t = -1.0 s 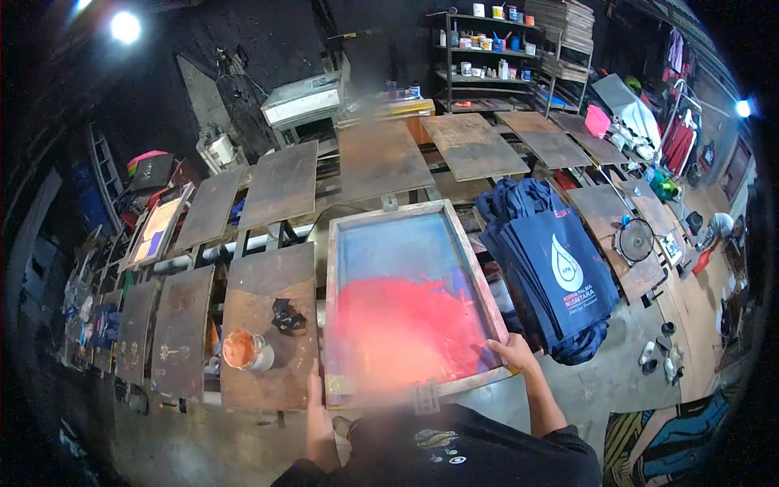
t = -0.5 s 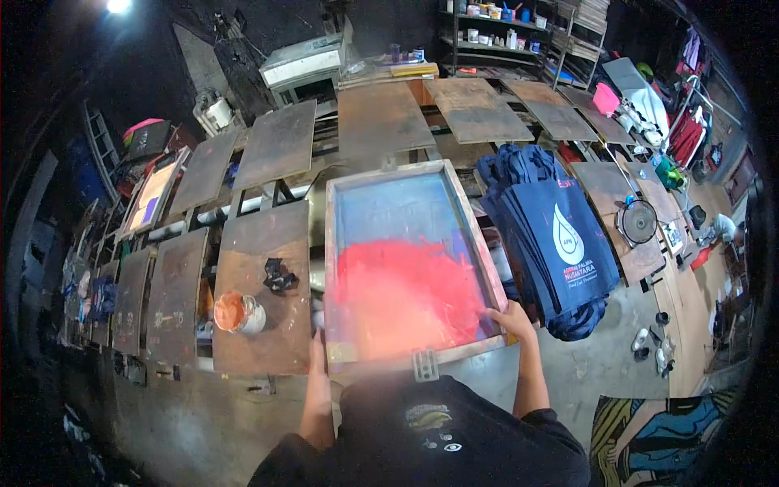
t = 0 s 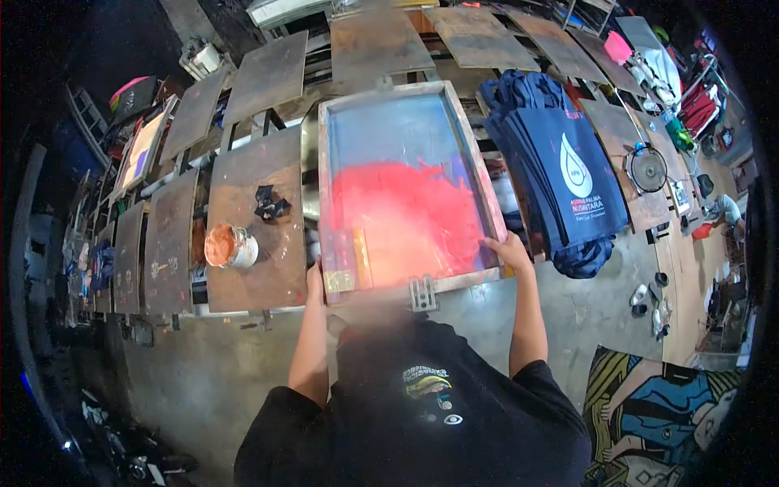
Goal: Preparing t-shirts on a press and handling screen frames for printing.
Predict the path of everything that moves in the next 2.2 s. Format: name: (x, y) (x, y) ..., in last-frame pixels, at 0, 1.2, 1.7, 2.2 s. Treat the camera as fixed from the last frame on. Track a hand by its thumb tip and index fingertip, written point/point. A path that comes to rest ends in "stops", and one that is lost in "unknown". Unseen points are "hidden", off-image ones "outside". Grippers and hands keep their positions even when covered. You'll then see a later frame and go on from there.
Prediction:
right hand: (486, 241)/(492, 236) (494, 236)/(502, 223) (495, 240)/(506, 228) (490, 226)/(504, 217)

